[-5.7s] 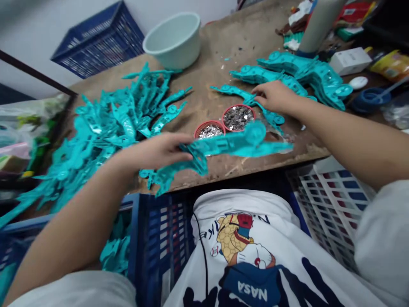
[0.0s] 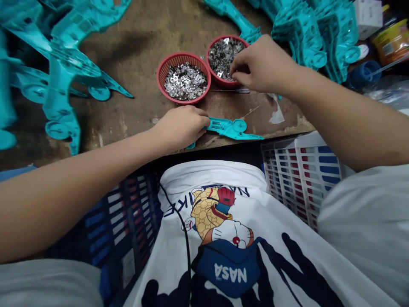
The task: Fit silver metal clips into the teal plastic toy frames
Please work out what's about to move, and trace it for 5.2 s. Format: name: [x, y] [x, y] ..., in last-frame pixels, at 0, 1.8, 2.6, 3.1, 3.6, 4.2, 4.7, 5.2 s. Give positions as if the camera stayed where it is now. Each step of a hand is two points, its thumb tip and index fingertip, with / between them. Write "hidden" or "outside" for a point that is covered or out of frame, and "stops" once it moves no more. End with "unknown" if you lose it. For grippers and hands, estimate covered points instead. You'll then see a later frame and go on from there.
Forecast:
teal plastic toy frame: [195, 132] [200, 122] [196, 126] [193, 128] [193, 127] [202, 125] outside [255, 27]
thin metal rod tool: [230, 90] hidden [224, 89] [219, 94] stops
left hand: [201, 129]/[206, 133] [201, 124]/[207, 119] unknown
right hand: [225, 83]/[229, 86] [226, 124]/[227, 121] [217, 107]/[211, 109] [214, 112]/[208, 115] [215, 112]/[211, 113] [219, 127]/[219, 107] [267, 49]/[272, 27] [264, 62]/[274, 52]

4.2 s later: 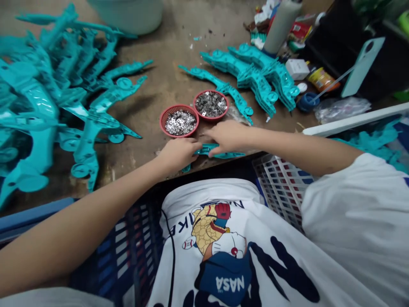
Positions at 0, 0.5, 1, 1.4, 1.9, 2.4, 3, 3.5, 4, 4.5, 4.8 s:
teal plastic toy frame: [197, 152] [216, 60] [228, 85] stops
teal plastic toy frame: [91, 122] [91, 122] [91, 122] [91, 122] hidden hidden [191, 153] stops
left hand: [193, 153]/[197, 151] [192, 132]/[199, 129] [195, 143]/[193, 147] [194, 146]/[192, 150] unknown
right hand: [211, 152]/[209, 137] [236, 97]/[237, 85] [239, 102]/[244, 95] [234, 107]/[244, 93] [235, 101]/[241, 92] [238, 93]/[236, 87] [210, 110]/[208, 108] [211, 112]/[211, 112] [211, 105]/[212, 103] [213, 135]/[219, 130] [215, 141]/[215, 138]

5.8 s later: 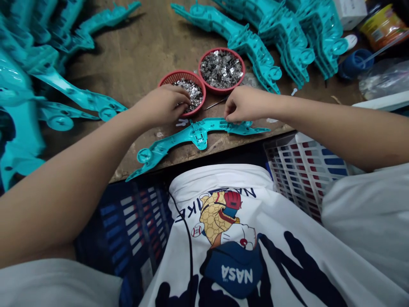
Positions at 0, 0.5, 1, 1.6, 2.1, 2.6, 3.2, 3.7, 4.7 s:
teal plastic toy frame: [199, 133] [199, 133] [199, 133] [199, 133] [199, 133] [209, 132] [209, 133] [208, 133] [203, 129]
thin metal rod tool: [216, 103] [216, 103] [216, 103] [216, 103] [216, 103] [216, 103] [216, 103] [216, 103] [224, 106]
left hand: [189, 109]/[197, 108] [184, 100]/[186, 98] [186, 100]/[185, 94] [205, 106]/[201, 95] [214, 108]/[203, 103] [211, 145]/[218, 132] [211, 146]/[218, 133] [211, 146]/[218, 132] [208, 139]/[208, 129]
right hand: [227, 124]/[227, 122] [221, 129]/[225, 123] [233, 122]/[227, 124] [212, 108]/[207, 101] [211, 107]/[204, 110] [217, 117]/[226, 124] [215, 115]/[228, 125] [215, 123]/[218, 124] [235, 111]/[236, 110]

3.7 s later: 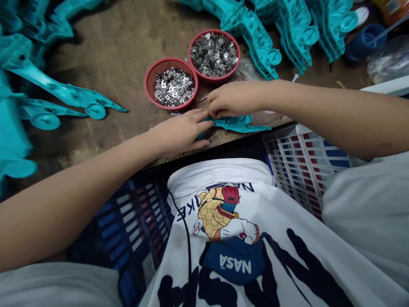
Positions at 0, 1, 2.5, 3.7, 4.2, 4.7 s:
teal plastic toy frame: [203, 127] [198, 123] [200, 122] outside [236, 19] [234, 18]
thin metal rod tool: [203, 99] [218, 96] [217, 85] [224, 90] stops
left hand: [207, 141]/[214, 126] [202, 134]/[203, 123] [201, 137]/[215, 115] [86, 14]/outside [55, 74]/[10, 63] unknown
right hand: [209, 116]/[213, 118] [231, 103]/[232, 102] [215, 103]/[210, 105] [248, 25]/outside [242, 49]/[257, 29] [244, 53]/[264, 12]

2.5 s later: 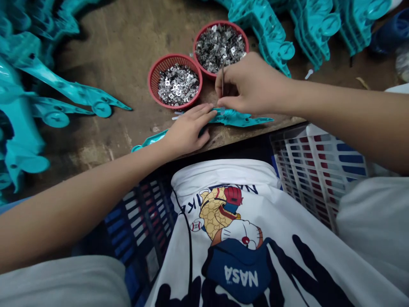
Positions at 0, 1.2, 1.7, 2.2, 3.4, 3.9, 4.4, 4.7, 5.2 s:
teal plastic toy frame: [204, 121] outside [245, 11] [242, 10] outside stops
teal plastic toy frame: hidden hidden [1, 62] hidden [183, 117] [197, 132] [194, 130] stops
left hand: [205, 136]/[220, 114] [81, 11]/outside [62, 72]/[22, 61] unknown
right hand: [220, 102]/[215, 104] [258, 16]/outside [251, 42]/[268, 19] [253, 47]/outside [237, 127]/[230, 108] [224, 55]/[224, 56] [227, 59]/[226, 62] [219, 58]/[214, 55] [221, 61]/[214, 64]

